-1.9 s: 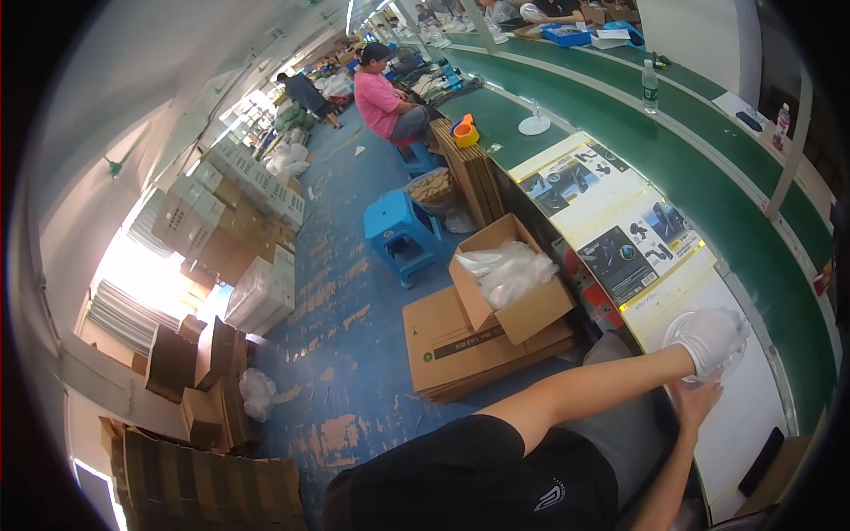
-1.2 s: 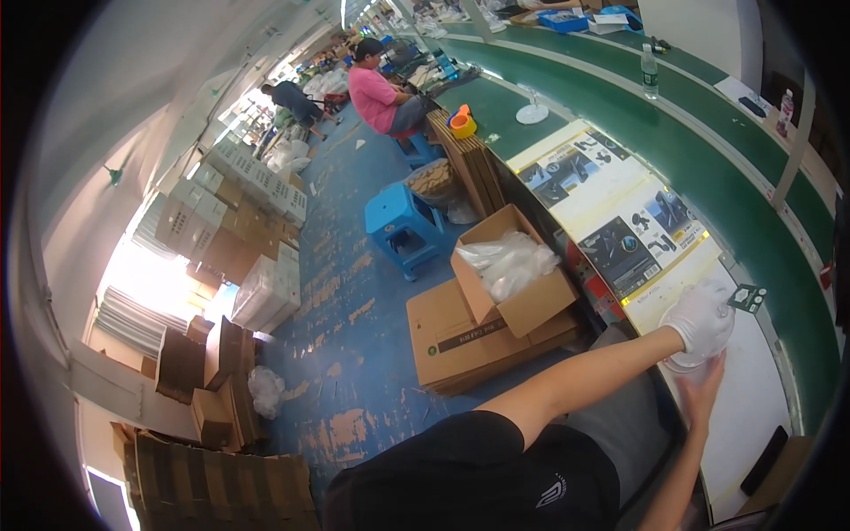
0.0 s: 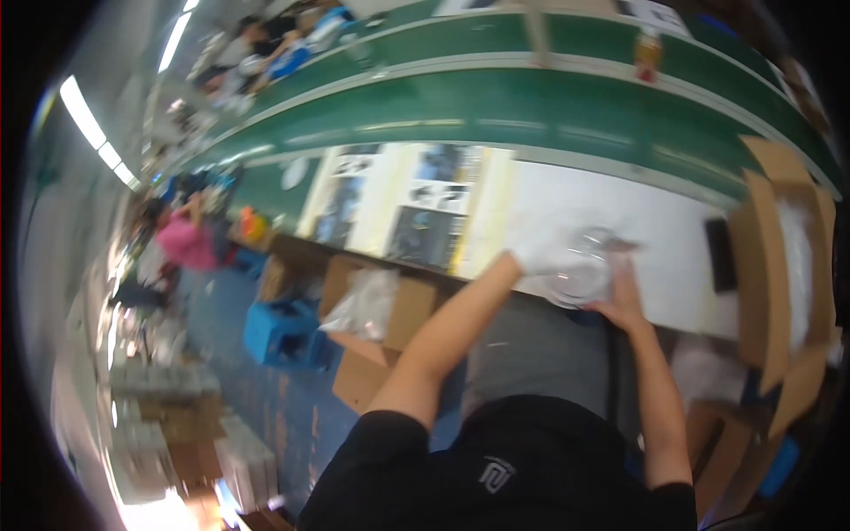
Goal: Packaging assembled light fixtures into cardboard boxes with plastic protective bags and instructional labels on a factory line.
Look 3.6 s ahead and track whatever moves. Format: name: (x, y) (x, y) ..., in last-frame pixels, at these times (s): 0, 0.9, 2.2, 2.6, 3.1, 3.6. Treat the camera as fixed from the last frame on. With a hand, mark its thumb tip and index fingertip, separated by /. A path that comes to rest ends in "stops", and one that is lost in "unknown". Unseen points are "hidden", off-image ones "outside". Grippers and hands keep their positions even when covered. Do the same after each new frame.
clear dome lamp with white base and tag: (582, 269) (582, 261) (567, 265) (484, 272) (477, 294) (511, 288)
left hand: (594, 263)/(601, 229) (603, 248)/(593, 212) (540, 239)/(534, 232) (451, 279)/(451, 264) (457, 301)/(450, 278) (436, 289)/(434, 270)
right hand: (585, 308)/(615, 251) (586, 308)/(618, 248) (581, 299)/(602, 266) (506, 339)/(503, 297) (475, 371)/(486, 328) (548, 308)/(554, 277)

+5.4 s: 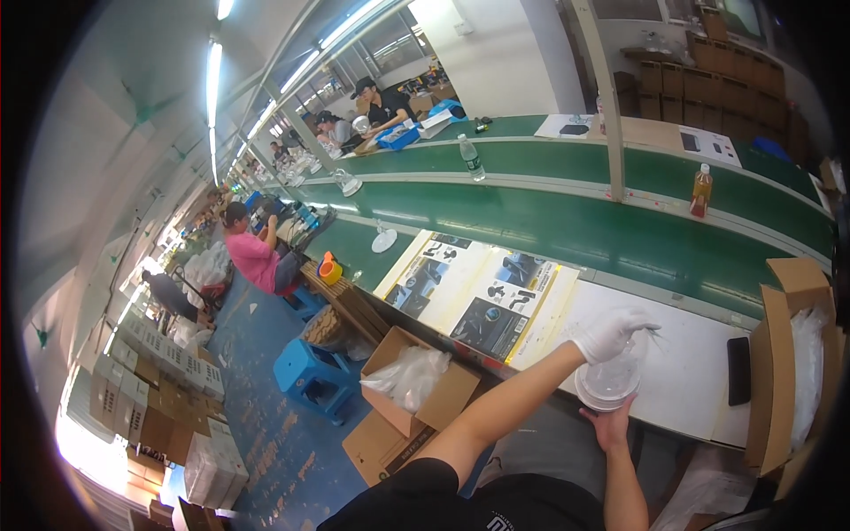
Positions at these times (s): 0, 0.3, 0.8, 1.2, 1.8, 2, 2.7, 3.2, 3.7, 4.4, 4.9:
clear dome lamp with white base and tag: (612, 369) (612, 370) (588, 367) (584, 360) (596, 369) (609, 369) (606, 369) (603, 363) (602, 367) (610, 365) (610, 367)
left hand: (631, 330)/(655, 322) (640, 333)/(662, 331) (594, 401)/(605, 379) (605, 389)/(613, 374) (609, 360)/(599, 321) (641, 351)/(642, 340) (606, 367)/(592, 335) (605, 371)/(590, 323) (626, 348)/(626, 334) (602, 376)/(586, 341) (630, 340)/(632, 335)
right hand: (634, 391)/(610, 380) (595, 396)/(586, 392) (567, 397)/(566, 386) (572, 401)/(565, 400) (574, 397)/(566, 399) (587, 401)/(577, 406) (584, 402)/(575, 407) (580, 397)/(570, 399) (580, 405)/(575, 406) (586, 406)/(577, 408) (604, 403)/(587, 408)

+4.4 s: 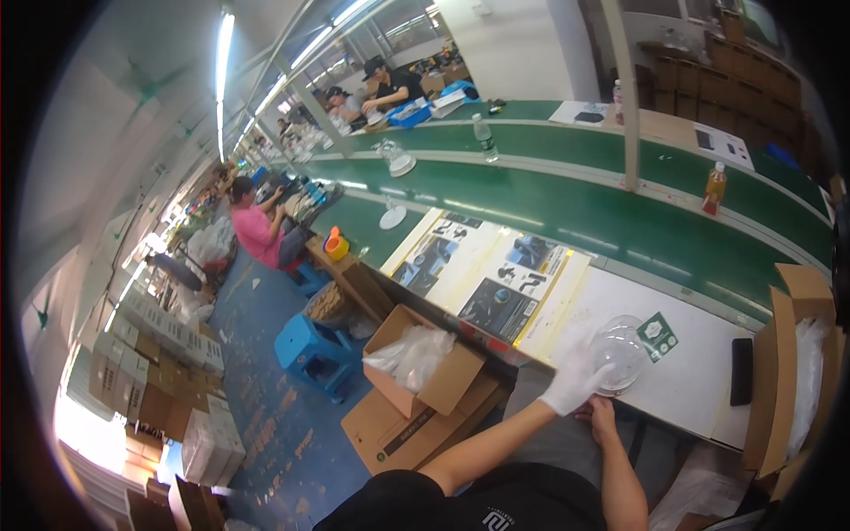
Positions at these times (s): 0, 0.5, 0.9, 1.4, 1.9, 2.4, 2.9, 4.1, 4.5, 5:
clear dome lamp with white base and tag: (618, 354) (618, 357) (590, 346) (561, 346) (519, 359) (596, 347) (514, 273) (466, 244) (467, 235) (465, 244)
left hand: (612, 365)/(597, 328) (641, 330)/(643, 325) (558, 309)/(564, 300) (508, 321)/(523, 314) (479, 344)/(489, 330) (568, 296)/(567, 294) (503, 235)/(493, 234) (451, 239)/(442, 236) (481, 232)/(480, 229) (506, 271)/(506, 261)
right hand: (590, 396)/(582, 397) (609, 393)/(591, 397) (616, 378)/(599, 384) (587, 383)/(600, 362) (562, 412)/(558, 391) (606, 388)/(622, 371) (599, 384)/(591, 378) unknown

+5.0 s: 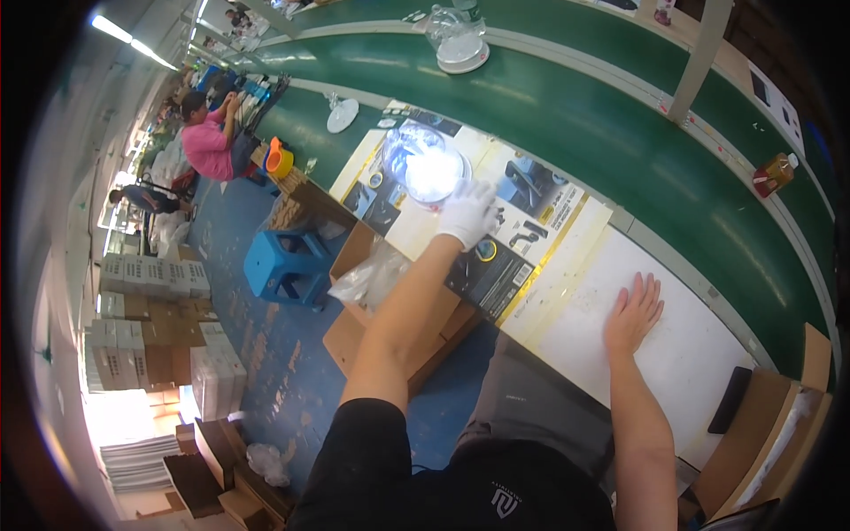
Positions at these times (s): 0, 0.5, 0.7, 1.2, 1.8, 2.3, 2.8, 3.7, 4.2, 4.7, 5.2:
clear dome lamp with white base and tag: (457, 38) (457, 38) (457, 38) (457, 38) (526, 48) (544, 59) (585, 73) (630, 412) (606, 482) (552, 516) (554, 510)
left hand: (490, 207)/(490, 191) (470, 348)/(470, 335) (461, 364)/(461, 353) (469, 252)/(464, 229) (506, 39)/(494, 15) (524, 29)/(513, 8) (562, 42)/(550, 32) (545, 317)/(542, 329) (564, 460)/(564, 457) (540, 486)/(545, 481) (496, 486)/(516, 463)
right hand: (625, 290)/(639, 273) (626, 280)/(641, 263) (626, 287)/(645, 268) (651, 311)/(672, 292) (648, 322)/(665, 303) (644, 324)/(661, 304) (643, 326)/(661, 307) (684, 344)/(669, 325) (621, 416)/(600, 403) (590, 417)/(557, 423) (588, 419)/(554, 425)

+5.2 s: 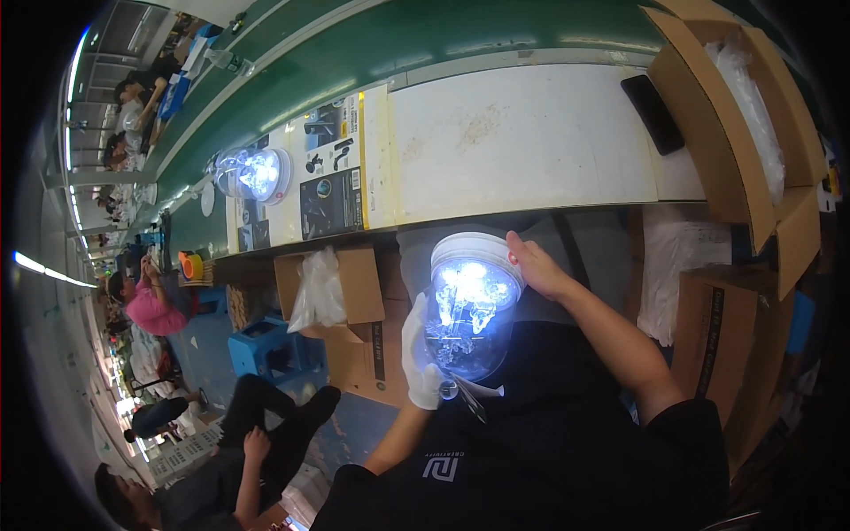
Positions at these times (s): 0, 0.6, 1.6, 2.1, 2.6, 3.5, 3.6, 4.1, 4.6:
clear dome lamp with white base and tag: (470, 308) (458, 304) (497, 244) (482, 234) (484, 214) (485, 223) (484, 225) (485, 230) (482, 252)
left hand: (440, 349)/(444, 312) (492, 324)/(493, 321) (466, 281)/(451, 221) (500, 272)/(522, 246) (520, 260)/(535, 228) (480, 212)/(443, 177) (474, 210)/(431, 173) (463, 254)/(425, 210) (465, 269)/(461, 241)
right hand: (506, 231)/(492, 267) (491, 226)/(481, 263) (547, 210)/(518, 218) (548, 207)/(516, 213) (545, 207)/(514, 210) (545, 205)/(522, 217) (546, 205)/(524, 219) (548, 203)/(529, 220) (537, 207)/(516, 229)

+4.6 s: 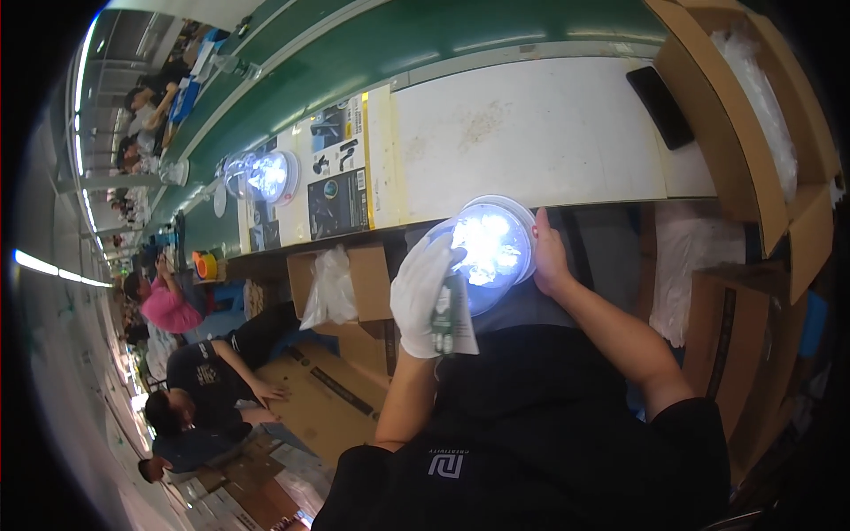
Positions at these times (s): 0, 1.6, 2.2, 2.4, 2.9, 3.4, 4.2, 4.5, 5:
clear dome lamp with white base and tag: (481, 254) (415, 323) (351, 197) (312, 160) (297, 129) (279, 143) (295, 133) stops
left hand: (459, 273)/(452, 246) (358, 315)/(371, 294) (290, 191)/(291, 195) (276, 141)/(272, 148) (262, 108)/(261, 117) (253, 140)/(258, 146) (306, 181)/(278, 205) (301, 176)/(277, 194) (319, 191)/(300, 202)
right hand: (539, 206)/(518, 229) (446, 377)/(416, 345) (479, 265)/(469, 225) (493, 225)/(490, 192) (499, 221)/(516, 175) (497, 220)/(510, 175) (507, 223)/(517, 176) stops

